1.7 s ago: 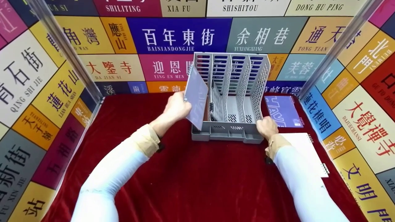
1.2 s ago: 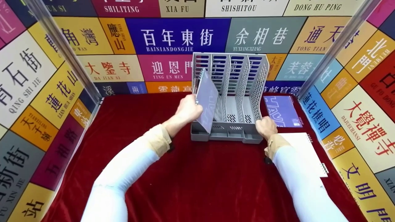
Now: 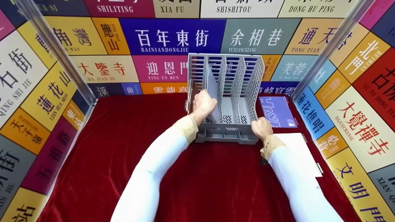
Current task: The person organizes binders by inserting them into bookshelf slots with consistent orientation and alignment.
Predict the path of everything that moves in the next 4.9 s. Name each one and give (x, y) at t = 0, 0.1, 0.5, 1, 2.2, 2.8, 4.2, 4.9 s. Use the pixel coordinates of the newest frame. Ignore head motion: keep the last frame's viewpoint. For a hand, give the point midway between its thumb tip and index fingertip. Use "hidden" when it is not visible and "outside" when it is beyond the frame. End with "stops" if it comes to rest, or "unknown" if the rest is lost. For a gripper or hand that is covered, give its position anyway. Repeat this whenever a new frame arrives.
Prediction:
gray-blue spiral notebook: (212, 93) (212, 93) (212, 96) (211, 100) (212, 102) stops
left hand: (214, 97) (215, 98) (214, 102) (213, 105) (210, 98) (210, 104) (194, 117) (195, 118)

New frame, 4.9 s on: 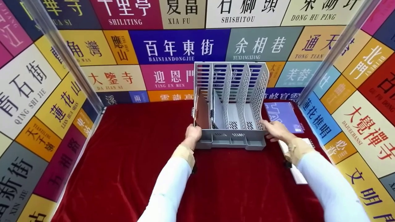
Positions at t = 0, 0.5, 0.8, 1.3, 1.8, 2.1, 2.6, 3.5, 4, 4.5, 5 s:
white spiral notebook: (299, 162) (299, 162) (299, 162) (299, 162) (301, 159) (302, 159) (302, 155) (293, 147) (288, 129) (269, 113) (247, 102)
right hand: (265, 122) (283, 134) (295, 141) (302, 150) (307, 153) (308, 151) (308, 143) (298, 134) (293, 116) (275, 100) (252, 91)

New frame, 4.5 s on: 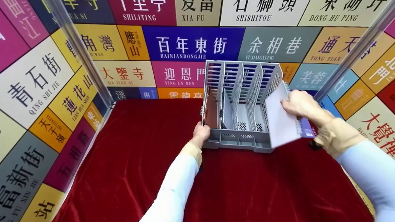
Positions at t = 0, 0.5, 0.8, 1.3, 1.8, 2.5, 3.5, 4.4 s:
white spiral notebook: (283, 115) (259, 104) (252, 102) (248, 106) (244, 109) (241, 111) (242, 115) (242, 115)
right hand: (289, 102) (264, 92) (258, 90) (254, 101) (249, 105) (248, 114) (246, 108) (291, 108)

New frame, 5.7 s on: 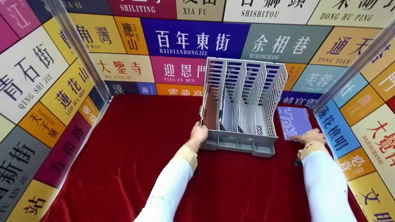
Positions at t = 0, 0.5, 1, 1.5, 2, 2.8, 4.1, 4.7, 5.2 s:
purple spiral notebook: (295, 123) (295, 124) (296, 125) (295, 125) (293, 120) (293, 116) (299, 115) (293, 121) (274, 119)
right hand: (307, 132) (308, 134) (307, 134) (311, 132) (308, 127) (305, 116) (314, 110) (312, 114) (293, 109)

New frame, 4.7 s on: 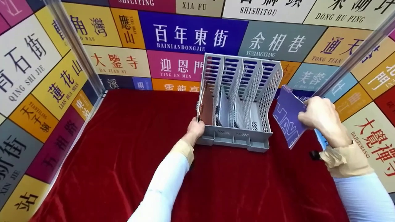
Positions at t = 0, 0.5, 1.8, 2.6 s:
purple spiral notebook: (290, 117) (272, 114) (250, 99) (242, 107)
right hand: (306, 111) (288, 105) (256, 101) (247, 110)

